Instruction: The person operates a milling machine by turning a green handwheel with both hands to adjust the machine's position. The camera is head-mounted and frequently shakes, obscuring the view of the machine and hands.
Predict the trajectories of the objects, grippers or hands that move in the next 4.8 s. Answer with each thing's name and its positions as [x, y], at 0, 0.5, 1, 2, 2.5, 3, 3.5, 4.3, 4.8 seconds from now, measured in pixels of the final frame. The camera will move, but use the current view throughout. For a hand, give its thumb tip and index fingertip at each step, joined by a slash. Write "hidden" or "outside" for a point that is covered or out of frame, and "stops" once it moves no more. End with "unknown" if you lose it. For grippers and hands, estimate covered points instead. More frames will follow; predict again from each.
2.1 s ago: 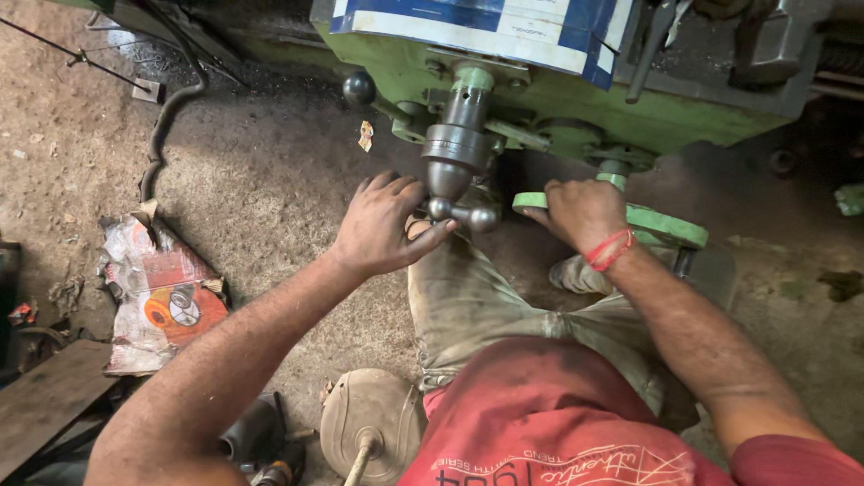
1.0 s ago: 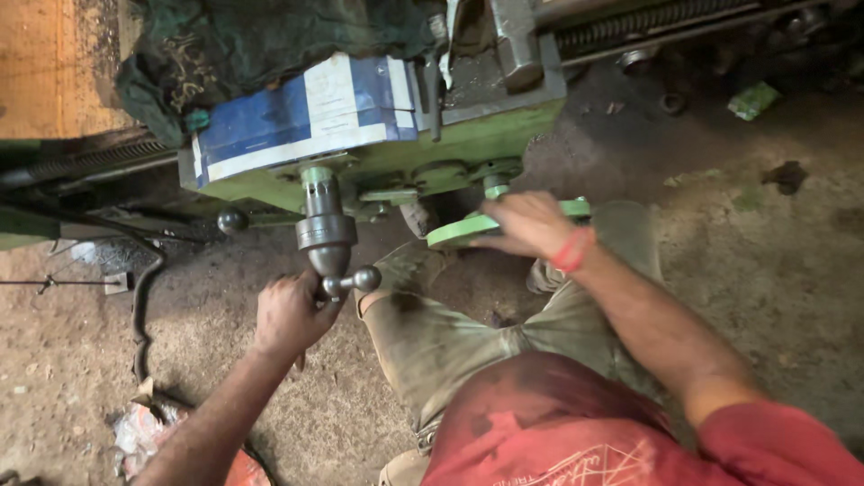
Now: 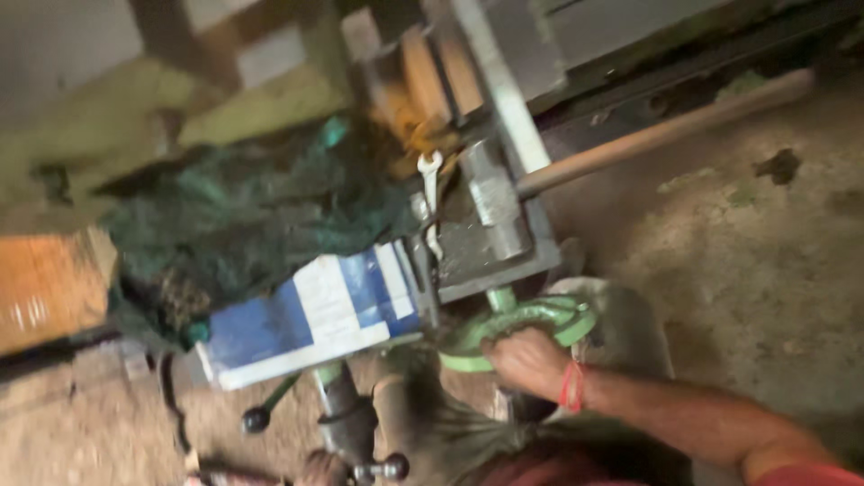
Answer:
green handwheel: [518, 335] [544, 353] [598, 389] [512, 344] [537, 382] [534, 403] [546, 399] [547, 389] [539, 385]
left hand: [364, 460]/[348, 450] [384, 422]/[367, 424] [460, 402]/[447, 387] outside outside/[395, 479] outside/[382, 482] [387, 485]/[375, 480] [370, 478]/[352, 477] [371, 483]/[354, 483]
right hand: [497, 365]/[495, 350] [498, 380]/[529, 355] [554, 388]/[590, 367] [499, 355]/[525, 316] [505, 396]/[528, 354] [485, 427]/[516, 395] [482, 433]/[513, 402] [483, 432]/[505, 406] [480, 426]/[499, 403]

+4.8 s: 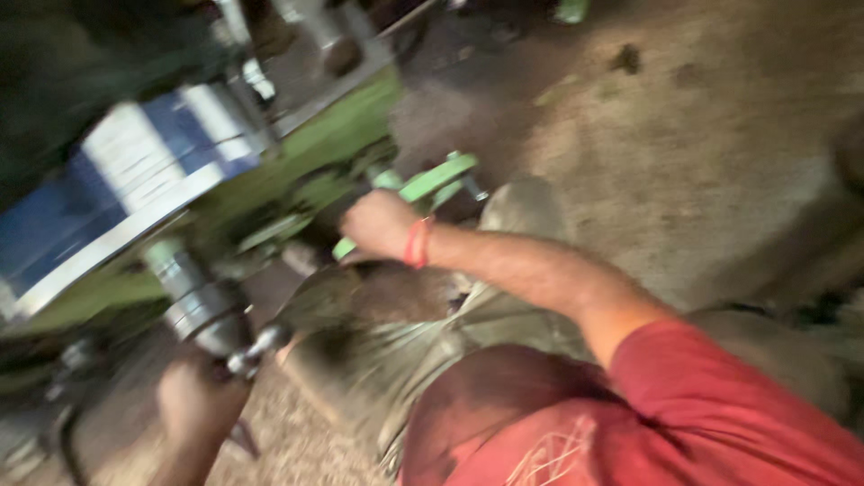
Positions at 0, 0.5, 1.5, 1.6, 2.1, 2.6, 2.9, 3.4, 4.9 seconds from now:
green handwheel: [405, 204] [408, 205] [400, 204] [397, 205] [389, 209] [387, 214] [383, 213] [382, 211] [384, 206]
left hand: [247, 364]/[228, 368] [251, 362]/[233, 366] [252, 347]/[239, 346] [255, 346]/[240, 343] [254, 347]/[238, 343] [246, 346]/[234, 342] stops
right hand: [351, 260]/[368, 233] [353, 262]/[371, 233] [339, 259]/[361, 228] stops

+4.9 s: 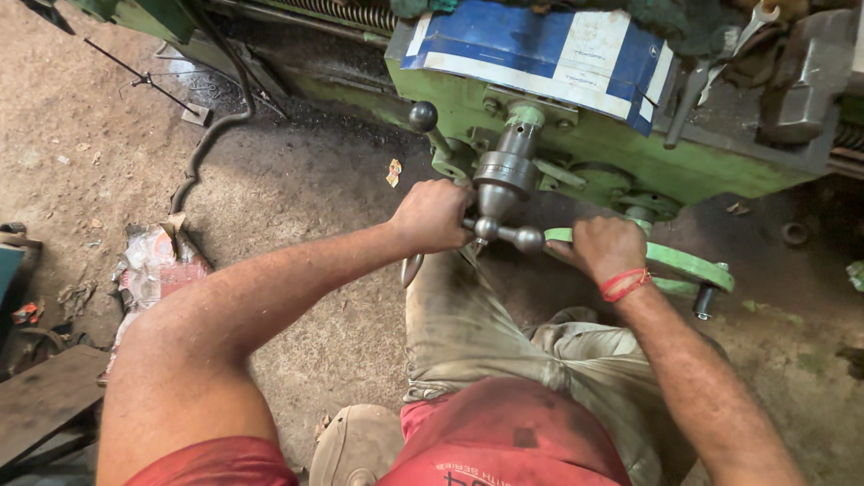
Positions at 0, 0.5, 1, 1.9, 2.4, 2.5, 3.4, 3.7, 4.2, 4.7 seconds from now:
right hand: [550, 247]/[588, 244] [547, 249]/[583, 245] [546, 250]/[580, 243] [546, 249]/[574, 240] [548, 249]/[573, 239] [549, 250]/[573, 240] [549, 248]/[570, 244] stops

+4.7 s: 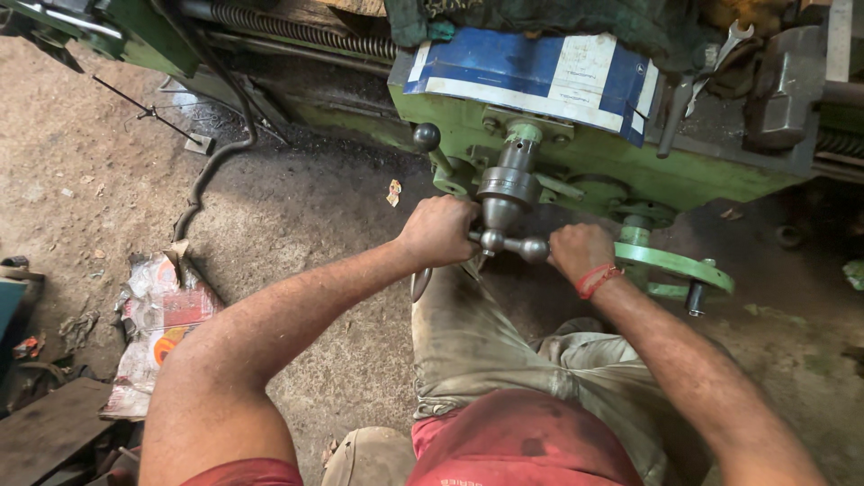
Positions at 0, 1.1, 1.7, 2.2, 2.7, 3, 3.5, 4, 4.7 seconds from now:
right hand: [550, 259]/[563, 249] [550, 256]/[557, 253] [545, 247]/[554, 253] [543, 247]/[552, 252] [542, 246]/[551, 251] [540, 248]/[550, 251] [575, 266]/[599, 238] [586, 266]/[616, 253] [566, 263]/[608, 261]

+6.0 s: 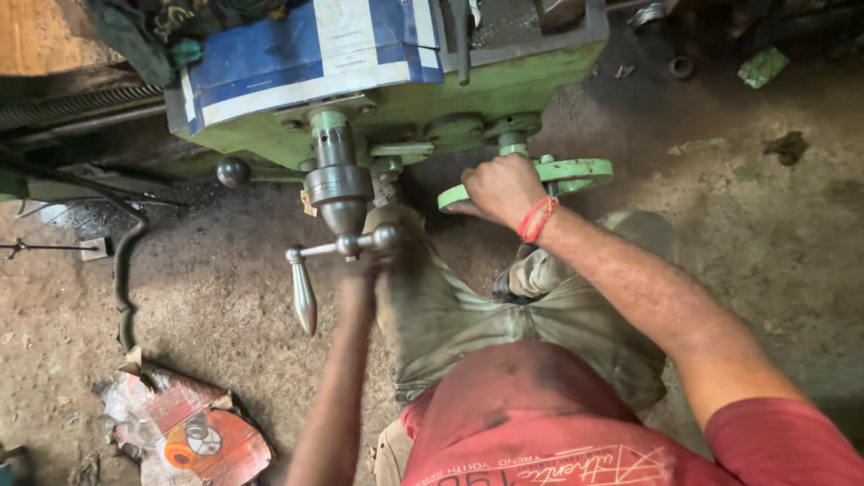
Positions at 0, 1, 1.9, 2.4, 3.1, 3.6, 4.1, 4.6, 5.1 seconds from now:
left hand: [389, 257]/[377, 240] [483, 195]/[464, 185] [479, 194]/[463, 196] [475, 199]/[459, 198] [471, 200]/[454, 203] [469, 202]/[452, 207] [473, 204]/[456, 205] [476, 206]/[460, 202] [484, 223]/[467, 189]
right hand: [447, 209]/[482, 189] [485, 198]/[512, 159] [477, 206]/[503, 180] [468, 204]/[492, 179] [454, 216]/[482, 190] [454, 218]/[484, 194] [455, 219]/[485, 194] [463, 217]/[479, 179] [457, 226]/[472, 191]

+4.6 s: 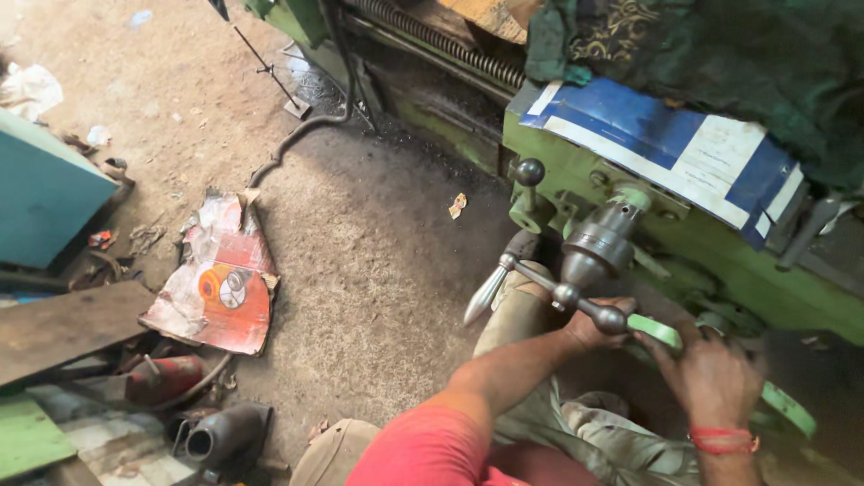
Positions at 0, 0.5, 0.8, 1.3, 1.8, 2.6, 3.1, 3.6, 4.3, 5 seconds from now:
green handwheel: [720, 373] [714, 378] [707, 376] [715, 372] [714, 369] [705, 369] stops
left hand: [636, 334]/[625, 319] [629, 352]/[643, 315] [619, 347]/[622, 321] [647, 326]/[632, 322] [649, 321]/[628, 317] [638, 319]/[615, 315] stops
right hand: [642, 340]/[680, 324] [637, 344]/[672, 330] [641, 341]/[673, 336] [668, 352]/[714, 352] [666, 348]/[711, 351] [659, 348]/[704, 353] [655, 348]/[701, 351] [653, 348]/[698, 351] [650, 343]/[693, 347] [646, 341]/[692, 344]

